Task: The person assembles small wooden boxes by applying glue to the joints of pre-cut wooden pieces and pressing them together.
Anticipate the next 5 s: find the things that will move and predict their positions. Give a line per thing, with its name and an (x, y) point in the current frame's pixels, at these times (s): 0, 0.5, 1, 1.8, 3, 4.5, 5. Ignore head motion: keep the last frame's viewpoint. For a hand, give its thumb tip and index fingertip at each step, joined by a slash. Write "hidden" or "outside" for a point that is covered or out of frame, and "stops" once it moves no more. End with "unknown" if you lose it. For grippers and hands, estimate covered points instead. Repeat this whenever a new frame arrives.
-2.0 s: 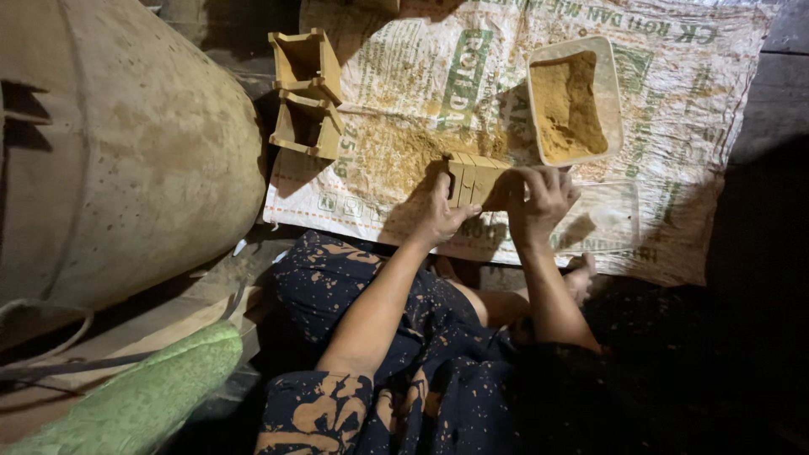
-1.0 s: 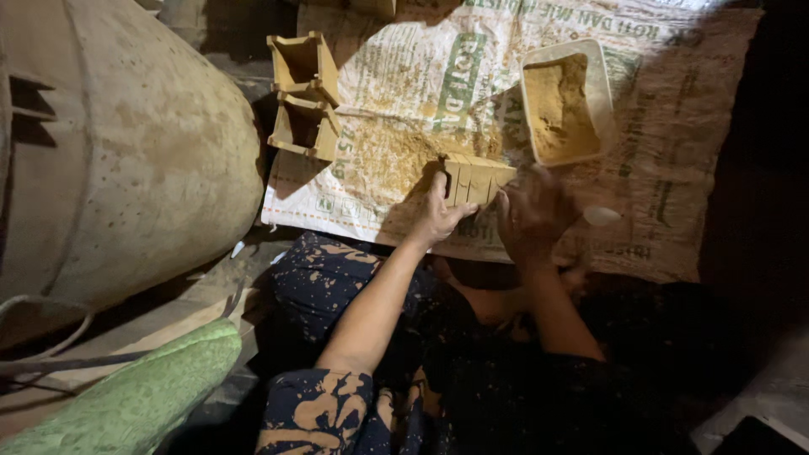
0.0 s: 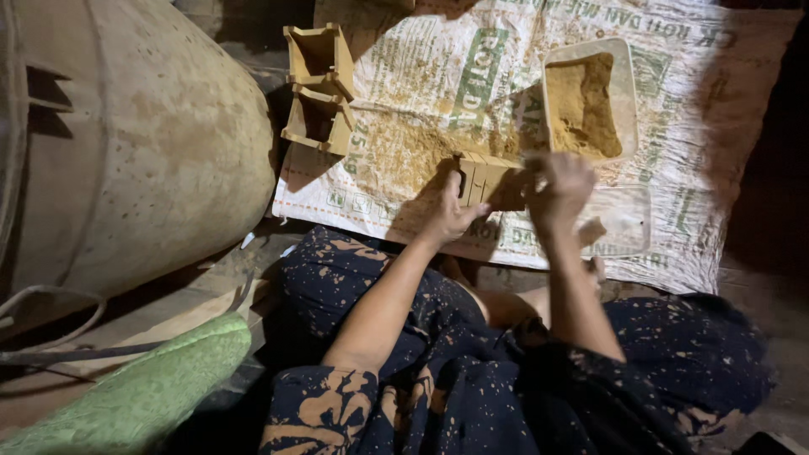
left hand: (489, 210)/(466, 196) (477, 210)/(463, 199) (478, 208)/(465, 198) (493, 213)/(469, 202) (479, 201)/(474, 185) (481, 205)/(473, 172) (483, 207)/(474, 181)
right hand: (529, 174)/(529, 167) (483, 191)/(489, 171) (477, 196)/(484, 180) (577, 140)/(581, 144) (468, 190)/(473, 174) (463, 167)/(465, 171) (465, 190)/(470, 162)

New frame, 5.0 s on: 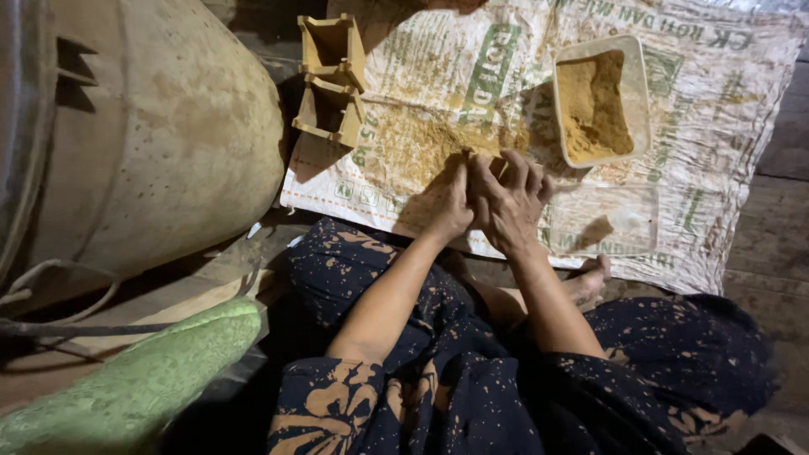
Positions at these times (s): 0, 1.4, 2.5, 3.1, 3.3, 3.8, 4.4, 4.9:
left hand: (491, 204)/(483, 178) (489, 202)/(465, 195) (491, 205)/(468, 196) (494, 204)/(469, 195) (494, 206)/(470, 197) (479, 204)/(464, 195) (483, 202)/(468, 194) (487, 195)/(471, 186)
right hand: (476, 185)/(481, 158) (527, 173)/(535, 174) (526, 175)/(539, 169) (592, 143)/(598, 150) (591, 144)/(592, 146) (511, 173)/(508, 174) (503, 185)/(501, 180) (596, 221)/(628, 230)

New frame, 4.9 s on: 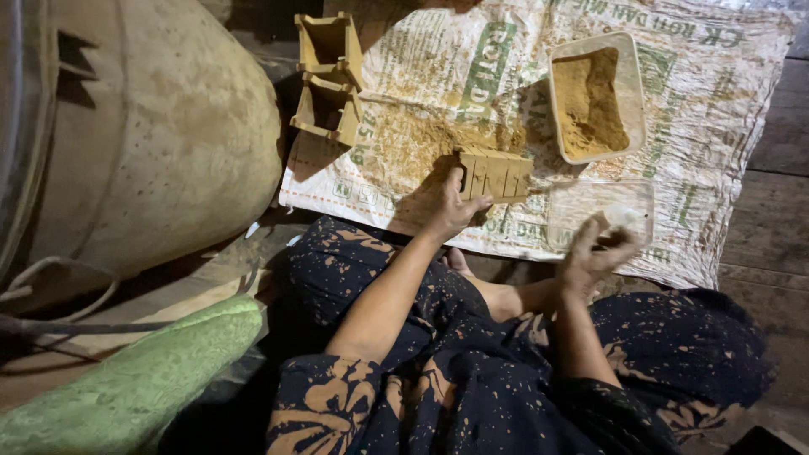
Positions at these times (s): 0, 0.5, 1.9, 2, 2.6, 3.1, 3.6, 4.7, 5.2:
small white glue bottle: (619, 217) (623, 217) (476, 183) (476, 183) (475, 183) (483, 181) (495, 180) (520, 179) (541, 180)
left hand: (484, 194)/(469, 185) (498, 193)/(478, 184) (459, 167)/(476, 171) (462, 170)/(472, 177) (454, 169)/(471, 173) (461, 181)/(467, 181) (458, 176)/(472, 179) (451, 176)/(466, 177) (454, 174)/(465, 167)
right hand: (592, 217)/(624, 226) (610, 204)/(625, 211) (487, 189)/(481, 179) (488, 188)/(480, 179) (486, 191)/(478, 181) (488, 191)/(486, 181) (506, 190)/(497, 180) (531, 187)/(523, 177) (546, 188)/(545, 180)

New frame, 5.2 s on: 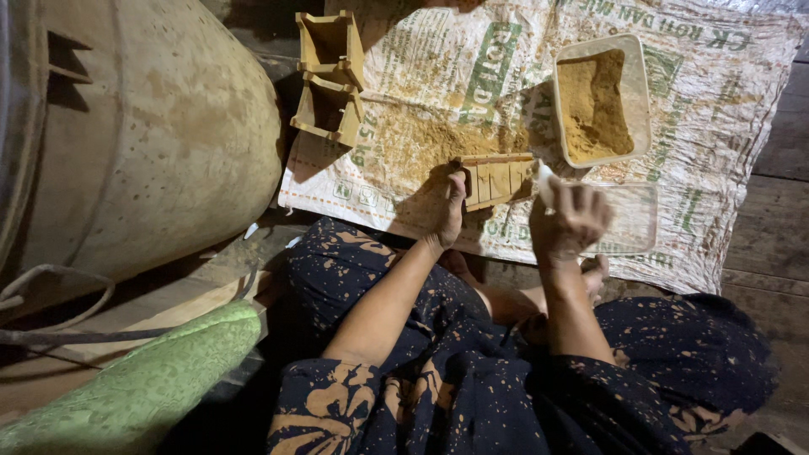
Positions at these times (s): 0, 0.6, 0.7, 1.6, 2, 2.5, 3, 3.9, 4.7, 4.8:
small slatted wooden box: (497, 179) (465, 127) (459, 123) (467, 147) (477, 155) (487, 171) (483, 171) (490, 170) stops
small white glue bottle: (546, 185) (634, 223) stops
left hand: (457, 177)/(469, 169) (472, 182)/(459, 165) (463, 179)/(461, 169) (462, 163)/(452, 148) (461, 169)/(439, 147) (467, 180)/(461, 165) (462, 205)/(456, 165) (468, 209)/(463, 180) (472, 193)/(465, 163) (471, 194)/(463, 158)
right hand: (552, 193)/(551, 184) (620, 226)/(648, 227) (616, 230)/(651, 219) (587, 146)/(600, 148) (539, 175)/(544, 171) (504, 202)/(510, 194) (503, 199)/(520, 182) (608, 134)/(600, 137) (501, 194)/(509, 192) (503, 191)/(515, 186)

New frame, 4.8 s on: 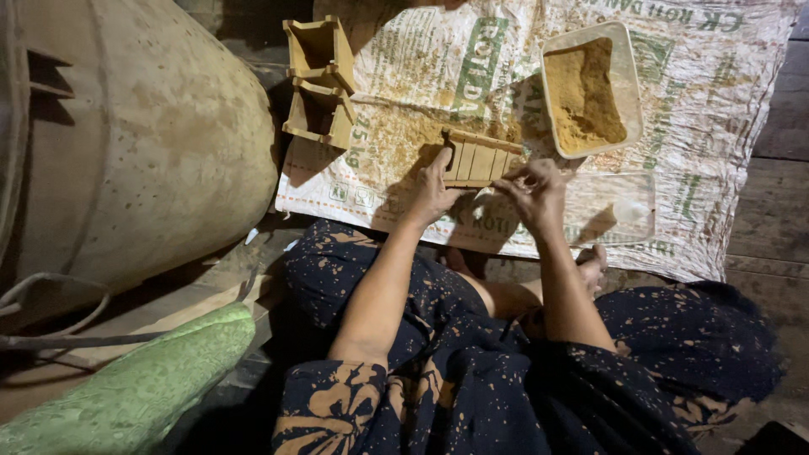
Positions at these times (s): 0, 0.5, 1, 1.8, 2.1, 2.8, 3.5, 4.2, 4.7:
right hand: (495, 184)/(507, 178) (494, 180)/(531, 157) (495, 167)/(520, 153) (536, 173)/(532, 173) (485, 180)/(485, 180) (468, 196)/(470, 187) (573, 133)/(574, 131) (446, 202)/(454, 179) (467, 195)/(472, 173)

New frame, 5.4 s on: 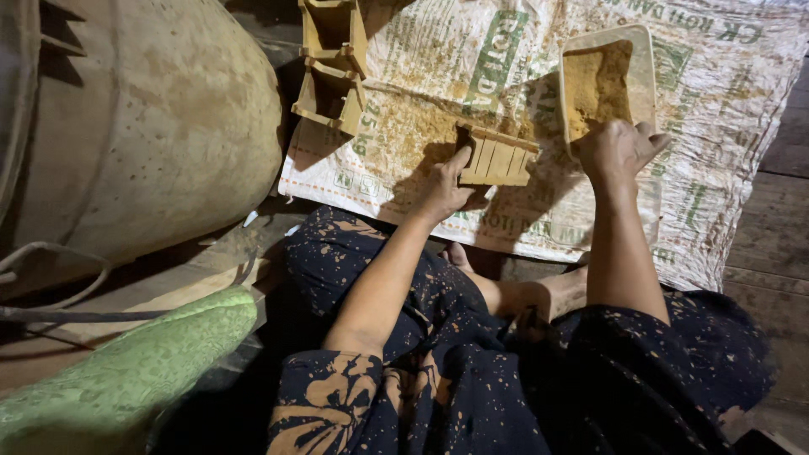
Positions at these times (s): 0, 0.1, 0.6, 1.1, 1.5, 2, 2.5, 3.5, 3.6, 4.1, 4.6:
right hand: (593, 138)/(591, 154) (601, 138)/(596, 158) (480, 177)/(473, 178) (468, 195)/(464, 176) (474, 189)/(469, 165) (480, 200)/(483, 188) (484, 190)/(493, 172) (511, 182)/(516, 190) (550, 163)/(550, 161) (595, 127)/(600, 126) (523, 184)/(527, 181)

